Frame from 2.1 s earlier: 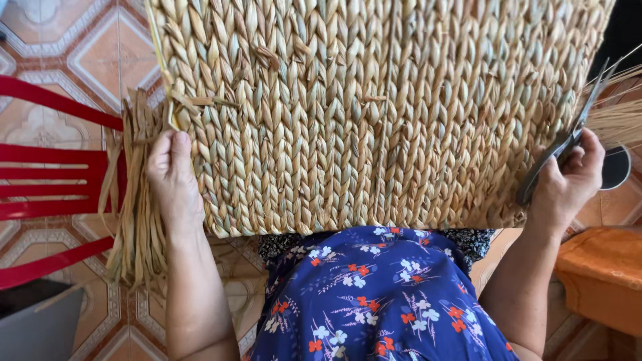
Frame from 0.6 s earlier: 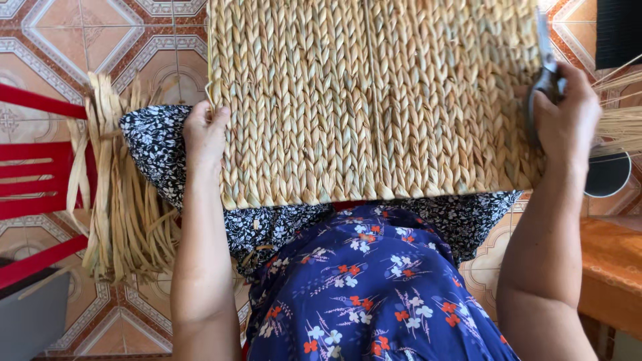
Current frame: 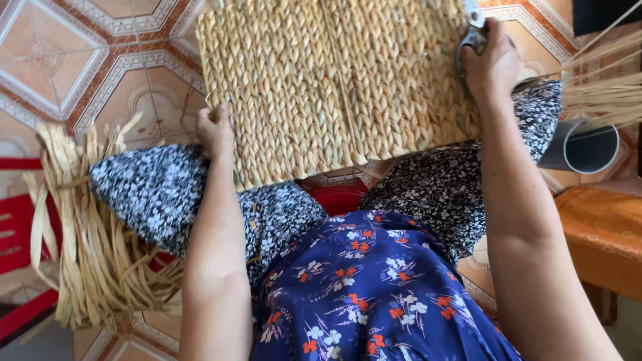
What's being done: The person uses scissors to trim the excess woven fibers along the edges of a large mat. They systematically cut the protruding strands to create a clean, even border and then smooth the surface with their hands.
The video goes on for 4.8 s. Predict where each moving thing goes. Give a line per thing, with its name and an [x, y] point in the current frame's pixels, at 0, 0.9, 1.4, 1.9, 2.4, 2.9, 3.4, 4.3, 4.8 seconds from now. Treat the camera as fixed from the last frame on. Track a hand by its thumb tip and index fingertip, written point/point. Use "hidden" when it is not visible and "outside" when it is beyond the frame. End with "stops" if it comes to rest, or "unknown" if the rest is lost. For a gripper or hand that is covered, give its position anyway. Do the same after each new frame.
woven fiber mat: [339, 80] [326, 81] [338, 85] [346, 76] [338, 75] [327, 79] stops
black-handled scissors: [475, 32] [586, 153] [587, 126] stops
left hand: [223, 104]/[216, 110] [209, 102]/[214, 109] [214, 100]/[220, 104] [219, 100]/[223, 105] [214, 98]/[220, 102] [200, 96]/[207, 100] [205, 100]/[207, 102] [202, 99]/[205, 105] [201, 91]/[202, 96]
right hand: [465, 53]/[487, 25] [575, 167]/[600, 151] [569, 103]/[623, 76] [275, 125]/[292, 76] [432, 63]/[462, 45] [437, 69]/[467, 53] [330, 108]/[345, 70] [337, 10]/outside [396, 23]/outside

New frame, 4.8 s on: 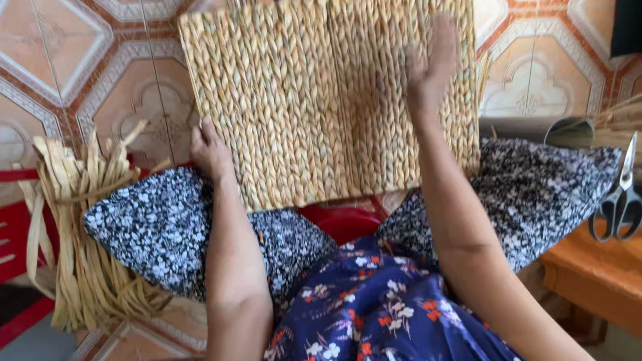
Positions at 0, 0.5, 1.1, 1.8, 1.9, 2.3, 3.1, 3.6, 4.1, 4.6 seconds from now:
woven fiber mat: [336, 100] [310, 94] [325, 104] [356, 95] [358, 99] [358, 94] [359, 94] [361, 87] [361, 94] [362, 94]
left hand: [204, 117]/[204, 119] [183, 114]/[187, 118] [196, 115]/[203, 125] [225, 105]/[225, 102] [226, 108]/[227, 104] [224, 106]/[223, 103] [225, 108]/[229, 105] [230, 112]/[230, 107] [227, 107]/[227, 103] [231, 106]/[237, 106]
right hand: [408, 50]/[434, 23] [450, 80]/[473, 66] [419, 98]/[438, 83] [464, 86]/[510, 58] [429, 117]/[486, 69] [307, 150]/[316, 107] [450, 94]/[483, 78] [433, 53]/[476, 27] [254, 82]/[261, 40] [277, 171]/[273, 132]

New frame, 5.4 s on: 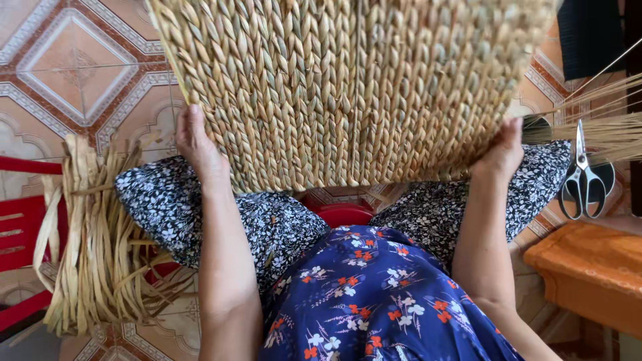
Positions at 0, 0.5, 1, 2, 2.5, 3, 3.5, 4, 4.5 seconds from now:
woven fiber mat: [356, 85] [279, 124] [231, 113] [299, 93] [306, 91] [317, 87] [347, 120] [351, 110] [351, 110]
left hand: [191, 108]/[197, 101] [140, 65]/[138, 39] [46, 67]/[41, 25] unknown
right hand: [521, 120]/[496, 115] [505, 120]/[494, 97] [425, 113]/[415, 109] [386, 171]/[379, 168] [378, 172]/[375, 164] [448, 88]/[425, 83] [460, 113]/[444, 101] [329, 122]/[353, 73] [262, 111]/[254, 45]

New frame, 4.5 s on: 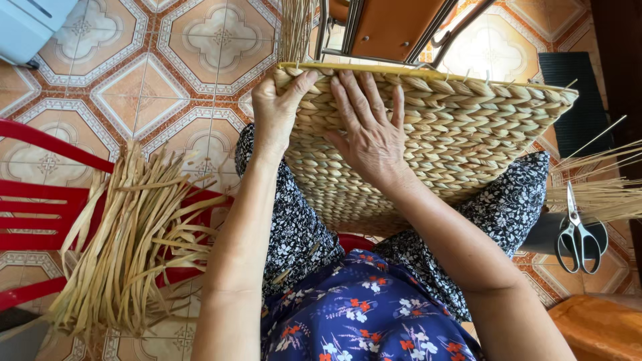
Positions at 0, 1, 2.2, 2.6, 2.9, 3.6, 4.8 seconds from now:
woven fiber mat: [406, 145] [404, 149] [407, 150] [404, 148] [410, 150] [397, 158] [392, 152]
left hand: [310, 75]/[308, 72] [299, 75]/[303, 86] [446, 93]/[435, 74] [442, 87]/[427, 72] [437, 112]/[436, 74] [493, 93]/[475, 82] [487, 99]/[482, 89]
right hand: [325, 134]/[336, 80] [363, 133]/[371, 83] [419, 144]/[444, 104] [416, 135]/[452, 91] [478, 151]/[503, 124] [458, 137]/[503, 101] [476, 124]/[534, 99]

